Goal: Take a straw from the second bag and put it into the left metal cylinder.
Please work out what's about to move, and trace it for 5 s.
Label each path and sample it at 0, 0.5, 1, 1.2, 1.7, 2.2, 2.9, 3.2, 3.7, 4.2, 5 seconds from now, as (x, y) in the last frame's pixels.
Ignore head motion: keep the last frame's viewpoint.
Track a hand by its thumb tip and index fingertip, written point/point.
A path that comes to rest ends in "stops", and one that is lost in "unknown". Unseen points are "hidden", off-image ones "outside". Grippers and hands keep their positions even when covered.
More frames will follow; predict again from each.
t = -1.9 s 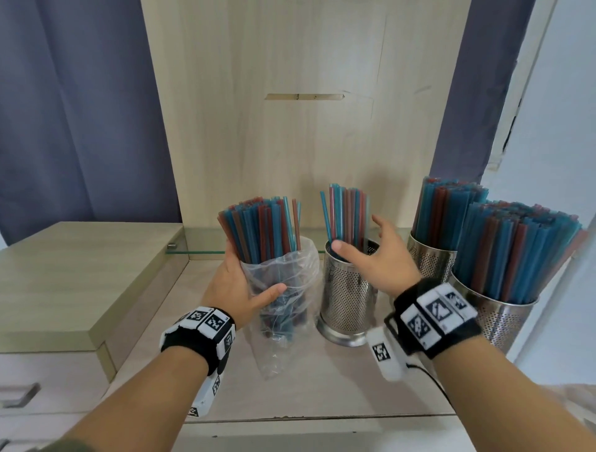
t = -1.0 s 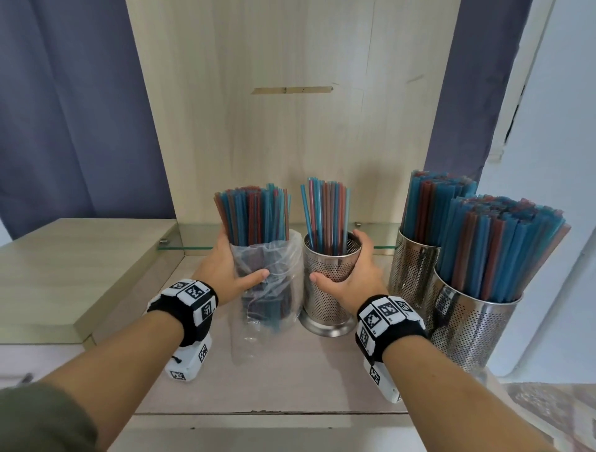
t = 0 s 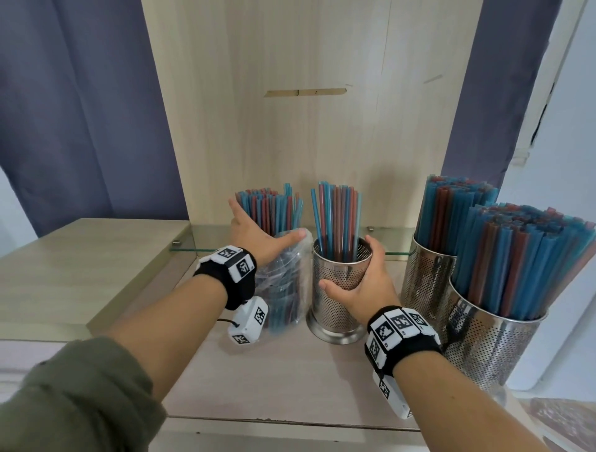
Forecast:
bunch of red and blue straws: hidden hidden hidden (251, 262) (248, 240) (244, 201) (247, 111) (256, 100) (330, 219) (335, 239) hidden
left hand: (303, 231)/(230, 197) (288, 230)/(266, 220) (269, 222)/(255, 223) (263, 220)/(253, 223) (257, 196)/(250, 203) (251, 146)/(252, 146) (243, 43)/(246, 45) (238, 27)/(242, 41) (344, 167)/(335, 173) (359, 212)/(329, 161) (296, 222)/(289, 213)

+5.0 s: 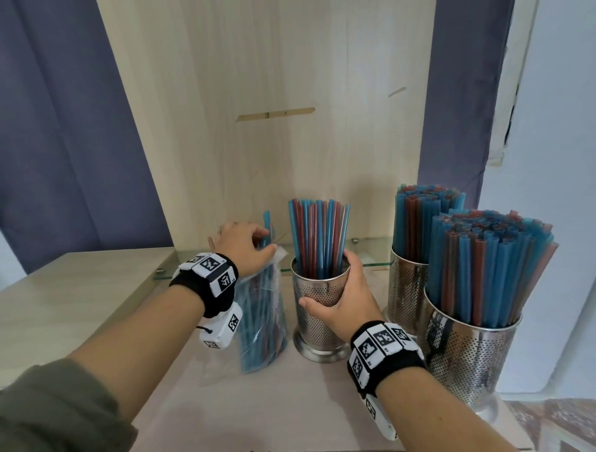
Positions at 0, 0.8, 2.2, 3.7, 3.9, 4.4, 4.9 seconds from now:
clear plastic bag of straws: (258, 298) (254, 299) (236, 278) (240, 297) stops
bunch of mostly blue straws: hidden hidden hidden (224, 273) (223, 262) (206, 227) (175, 138)
left hand: (275, 242)/(269, 232) (236, 225)/(232, 243) (256, 265)/(193, 249) (221, 228)/(211, 231) (215, 217)/(199, 211) (191, 166)/(182, 162) (143, 62)/(132, 54)

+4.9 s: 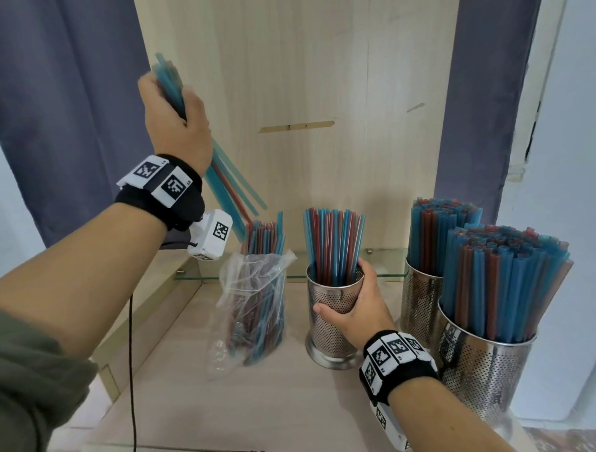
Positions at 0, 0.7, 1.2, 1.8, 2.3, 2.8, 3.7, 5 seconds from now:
clear plastic bag of straws: (258, 294) (258, 294) (258, 294) (258, 294) (258, 294) (228, 294) (213, 298) (198, 304)
bunch of mostly blue straws: (207, 149) (294, 189) (320, 257) (321, 269) (321, 269) hidden hidden hidden
left hand: (183, 82)/(174, 75) (275, 119)/(271, 119) (331, 212)/(309, 198) (335, 229)/(323, 189) (266, 288)/(215, 250) (276, 295)/(226, 257) (280, 303)/(251, 270) (274, 296)/(245, 252)
right hand: (315, 309)/(354, 257) (313, 310)/(353, 257) (314, 309)/(353, 259) (315, 309)/(355, 258) (317, 307)/(362, 256) (321, 301)/(367, 254) (295, 293)/(336, 243) (268, 251)/(272, 251)

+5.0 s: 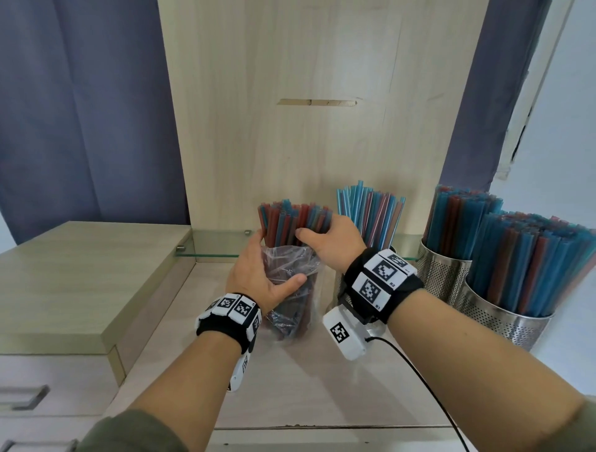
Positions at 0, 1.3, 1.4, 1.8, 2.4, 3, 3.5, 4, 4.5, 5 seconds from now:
thick bunch of red and blue straws: (307, 261) (332, 192) (342, 174) (427, 119) (384, 205) (368, 248) (372, 249) hidden hidden hidden
left hand: (304, 274)/(266, 228) (300, 271)/(265, 233) (300, 270)/(268, 234) (297, 265)/(273, 240) (297, 267)/(276, 248) stops
right hand: (297, 228)/(298, 228) (339, 130)/(339, 133) (355, 108)/(356, 111) (455, 38)/(459, 45) (385, 144)/(392, 139) (359, 197)/(367, 186) (364, 219)/(402, 179) (373, 215)/(423, 191) (332, 258)/(344, 230) (359, 255)/(382, 219)

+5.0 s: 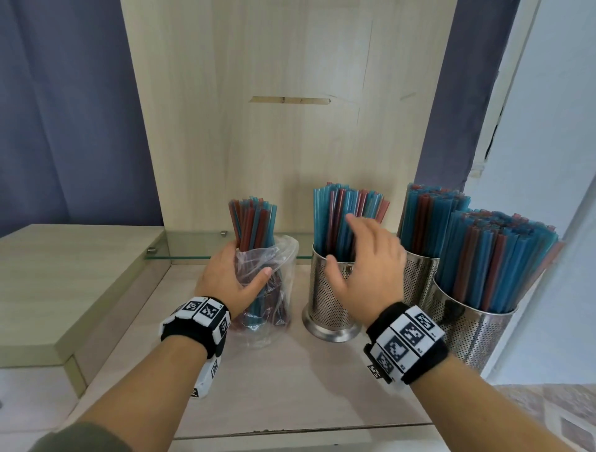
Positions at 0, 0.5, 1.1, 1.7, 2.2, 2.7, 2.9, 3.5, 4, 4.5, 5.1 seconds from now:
clear plastic bag of straws: (260, 267) (263, 268) (268, 265) (297, 286) stops
bunch of mostly red straws: hidden hidden hidden (244, 266) (233, 244) (218, 177) (218, 133) (306, 155) (318, 203) (322, 222) (325, 244)
left hand: (268, 268)/(248, 245) (267, 268)/(247, 245) (264, 264)/(241, 249) (256, 217)/(240, 236) (238, 202)/(237, 210) (214, 123)/(214, 126) (213, 72)/(212, 76) (303, 80)/(301, 103) (335, 165)/(301, 125) (340, 196)/(310, 145) (341, 205)/(339, 172)
right hand: (330, 254)/(352, 218) (315, 276)/(354, 243) (308, 278)/(352, 235) (309, 278)/(350, 235) (309, 277)/(352, 236) (309, 278)/(352, 236) (308, 278)/(351, 236) (310, 277)/(351, 235) stops

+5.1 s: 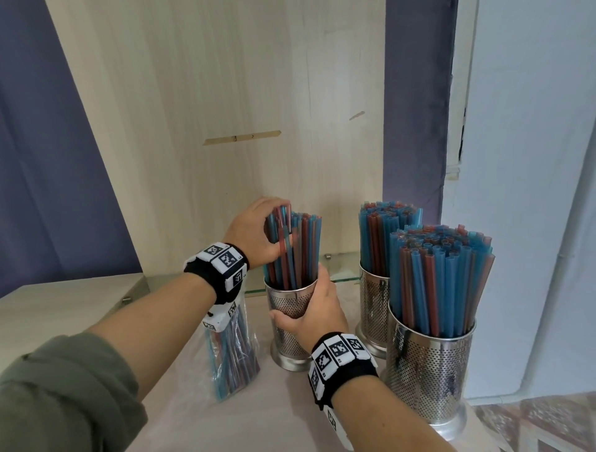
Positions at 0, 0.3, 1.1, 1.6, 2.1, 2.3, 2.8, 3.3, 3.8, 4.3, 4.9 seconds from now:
clear plastic bag of straws: (231, 343) (231, 343) (231, 343) (231, 343) (216, 335) (196, 327) (184, 325) (180, 323) (183, 324) (178, 329) (191, 328)
small bunch of dark blue and red straws: hidden hidden hidden hidden hidden hidden hidden hidden hidden (211, 300) (233, 267)
left hand: (294, 235)/(288, 202) (267, 203)/(269, 185) (301, 241)/(286, 200) (227, 252)/(161, 231) (236, 325)/(207, 284) (224, 321)/(193, 257) (225, 325)/(179, 268) (225, 323)/(183, 278) (229, 330)/(188, 279) (233, 335)/(184, 271) (232, 334)/(194, 286)
right hand: (273, 312)/(318, 261) (272, 312)/(318, 262) (273, 312)/(319, 262) (272, 312)/(317, 263) (270, 313)/(314, 265) (272, 313)/(314, 265) (271, 312)/(310, 264) (225, 306)/(271, 249) (178, 285)/(210, 251) (196, 268)/(207, 265) (232, 210)/(230, 214)

